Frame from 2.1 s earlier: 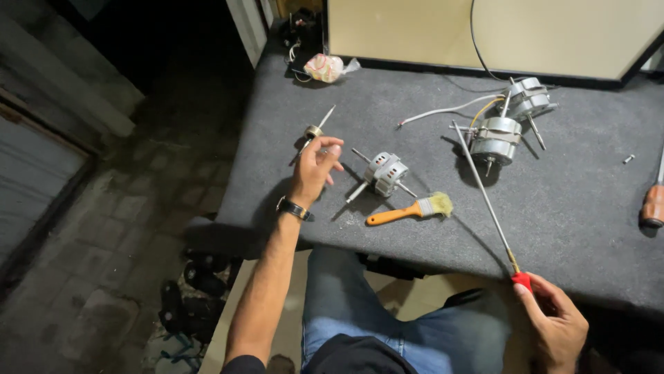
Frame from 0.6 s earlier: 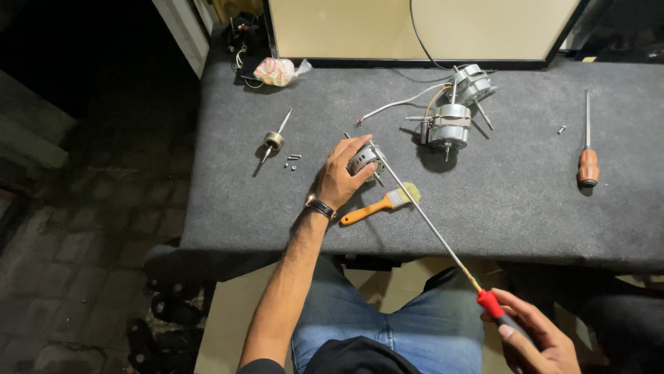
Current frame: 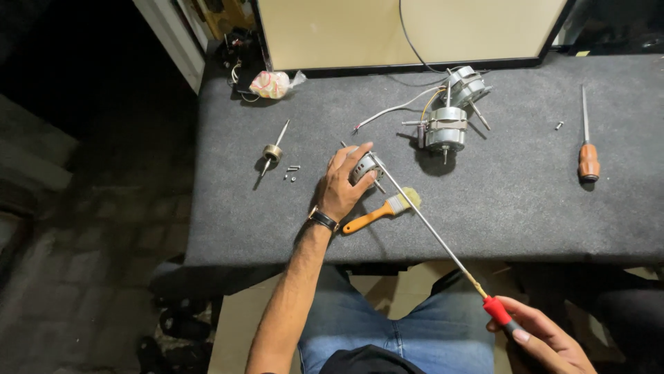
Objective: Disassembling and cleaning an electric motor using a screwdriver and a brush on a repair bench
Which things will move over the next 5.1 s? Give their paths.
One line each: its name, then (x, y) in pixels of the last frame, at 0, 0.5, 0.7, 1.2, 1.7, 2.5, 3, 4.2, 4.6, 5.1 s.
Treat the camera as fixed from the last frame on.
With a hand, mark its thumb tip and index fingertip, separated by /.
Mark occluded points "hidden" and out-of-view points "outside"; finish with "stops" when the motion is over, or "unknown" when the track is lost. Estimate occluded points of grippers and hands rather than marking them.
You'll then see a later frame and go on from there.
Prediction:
long screwdriver with red and black handle: (467, 272) (480, 267) (483, 259) (500, 257) (511, 247) (510, 241) (505, 249) (504, 247) (509, 248) (504, 246)
right hand: (516, 334)/(497, 303) (528, 330)/(522, 290) (535, 319)/(517, 286) (595, 323)/(592, 284) (577, 307)/(612, 280) (582, 305)/(623, 272) (593, 310)/(600, 277) (599, 311)/(614, 267) (586, 304)/(622, 273) (584, 306)/outside

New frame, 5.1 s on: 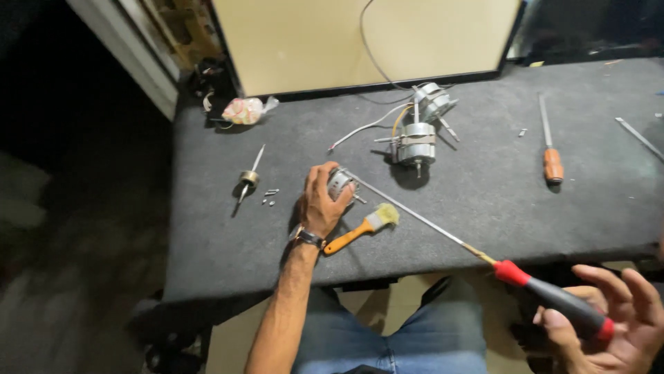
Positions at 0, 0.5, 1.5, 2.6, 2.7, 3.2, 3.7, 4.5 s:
long screwdriver with red and black handle: (478, 253) (481, 254) (480, 255) (495, 261) (498, 263) (488, 237) (453, 215) (454, 214)
silver motor housing with rotor shaft: (337, 182) (336, 182) (334, 182) (332, 181) (334, 181) (315, 182) (319, 182) (321, 183)
silver motor end cover: (347, 188) (346, 188) (343, 188) (343, 187) (344, 188) (327, 190) stops
left hand: (350, 185)/(336, 165) (348, 185)/(336, 163) (347, 185)/(335, 165) (347, 186)/(334, 169) (348, 186)/(334, 169) (327, 183)/(313, 171) (333, 186)/(319, 169) (337, 189)/(322, 167)
right hand: (558, 307)/(626, 269) (549, 308)/(589, 267) (542, 301)/(556, 268) (570, 320)/(584, 303) (576, 322)/(590, 307) (544, 281)/(553, 278) (458, 229)/(453, 220) (357, 155)/(353, 155)

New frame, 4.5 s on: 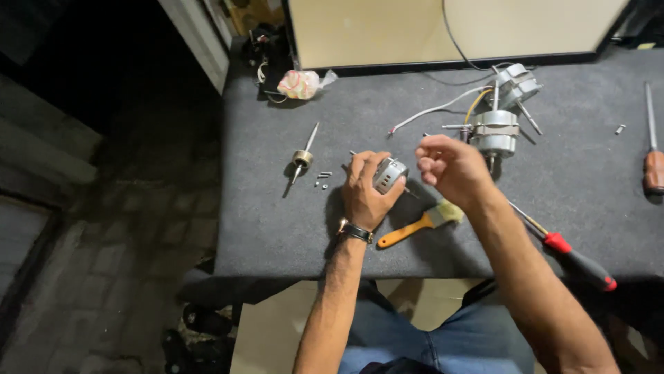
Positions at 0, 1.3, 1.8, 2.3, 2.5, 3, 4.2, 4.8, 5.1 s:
silver motor housing with rotor shaft: (385, 172) (392, 167) (397, 177) (416, 179) (428, 185) (405, 180) (388, 164) stops
silver motor end cover: (395, 179) (401, 172) (411, 187) (440, 189) (454, 196) (503, 196) (441, 184) stops
copper-wound stator: hidden hidden hidden (427, 181) (439, 188) (427, 191) (403, 174) (413, 174) (414, 173)
left hand: (402, 180)/(388, 155) (400, 181)/(392, 163) (390, 170)/(397, 159) (428, 182)/(425, 157) (433, 188)/(436, 167) (414, 174)/(421, 167) (396, 156)/(397, 159) (399, 162)/(396, 154) (401, 166)/(398, 153)
right hand: (428, 145)/(422, 145) (321, 175)/(319, 171) (393, 198)/(415, 176) (414, 211)/(445, 164) (427, 218)/(462, 169) (479, 212)/(506, 167) (426, 183)/(434, 156) (414, 197)/(427, 160) (417, 198)/(427, 166)

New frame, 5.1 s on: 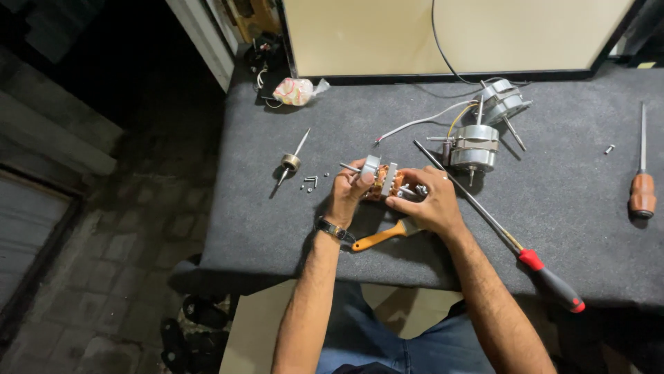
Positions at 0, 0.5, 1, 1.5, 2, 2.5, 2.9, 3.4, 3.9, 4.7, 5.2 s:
silver motor housing with rotor shaft: (369, 170) (379, 176) (370, 169) (353, 170) (378, 176) (384, 179) (383, 179) (381, 180) (380, 174) (365, 174) (364, 176)
silver motor end cover: (417, 190) (417, 190) (417, 190) (414, 169) stops
copper-wound stator: (388, 181) (397, 184) (389, 178) (372, 173) (394, 185) (403, 180) (405, 179) (400, 180) (398, 179) (404, 176) (438, 167)
left hand: (375, 173)/(377, 160) (394, 191)/(385, 164) (377, 171)/(377, 157) (346, 157)/(361, 159) (384, 181)/(379, 162) (377, 183)/(384, 156) (368, 170)/(372, 168) (367, 167)/(370, 173) (382, 180)/(374, 163) (344, 161)/(351, 166) (343, 156)/(354, 166)
right hand: (388, 204)/(400, 175) (381, 207)/(395, 178) (387, 201)/(398, 172) (407, 184)/(412, 163) (384, 209)/(400, 160) (391, 202)/(406, 157) (395, 201)/(407, 161) (387, 205)/(404, 160) (388, 204)/(406, 161) (402, 194)/(424, 159) (435, 178)/(450, 153)

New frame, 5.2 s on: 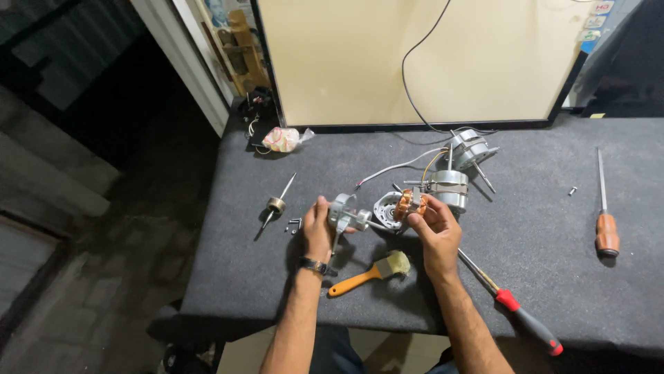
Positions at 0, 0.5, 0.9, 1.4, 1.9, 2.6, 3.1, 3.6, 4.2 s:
silver motor housing with rotor shaft: (344, 213) (349, 195) stops
copper-wound stator: (411, 204) (403, 203) (394, 210) (353, 223) (355, 230) (344, 217) (353, 236) (354, 233) (348, 231)
orange-handled paintbrush: (370, 274) (370, 274) (370, 274) (370, 274) (370, 274) (370, 274) (370, 274) (372, 279) (409, 271)
left hand: (324, 194)/(336, 203) (340, 171)/(339, 188) (374, 227)/(365, 206) (334, 214)/(365, 223) (339, 223)/(362, 216) (325, 223)/(344, 211) (365, 251)/(351, 217) (367, 250)/(349, 216) (337, 230)/(343, 218)
right hand: (408, 214)/(422, 191) (400, 214)/(410, 191) (386, 229)/(402, 194) (413, 254)/(415, 238) (379, 279)/(379, 255) (380, 279)/(385, 259) (386, 272)/(390, 262) (376, 288)/(383, 271) (413, 271)/(417, 263)

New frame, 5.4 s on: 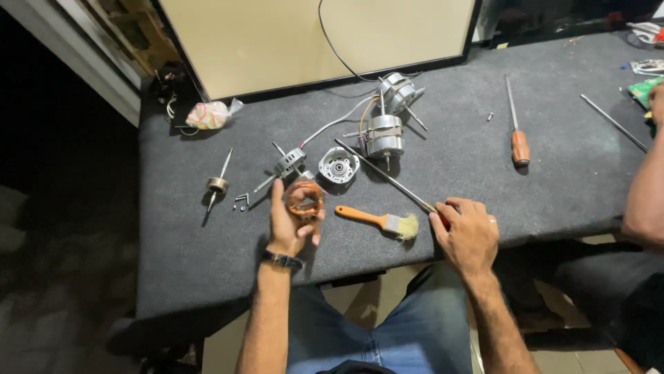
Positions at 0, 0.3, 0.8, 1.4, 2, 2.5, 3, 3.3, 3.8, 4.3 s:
long screwdriver with red and black handle: (423, 204) (423, 204) (422, 202) (421, 207) (421, 211) (449, 213) (491, 276) (572, 290) (622, 286) (542, 226)
copper-wound stator: (304, 198) (326, 181) (325, 176) (318, 180) (319, 180) (320, 180) (320, 179) (320, 179) (320, 179) (316, 184)
left hand: (274, 181)/(314, 190) (296, 162)/(337, 175) (298, 161)/(339, 170) (294, 168)/(335, 180) (288, 169)/(333, 177) (291, 170)/(330, 177) (292, 167)/(334, 180) stops
right hand: (434, 213)/(439, 208) (435, 212)/(440, 206) (435, 212)/(435, 210) (434, 218)/(435, 214) (433, 221)/(433, 219) (450, 244)/(457, 213) (540, 312)/(488, 298) (566, 304)/(549, 289) (592, 283)/(580, 270) (507, 212)/(511, 224)

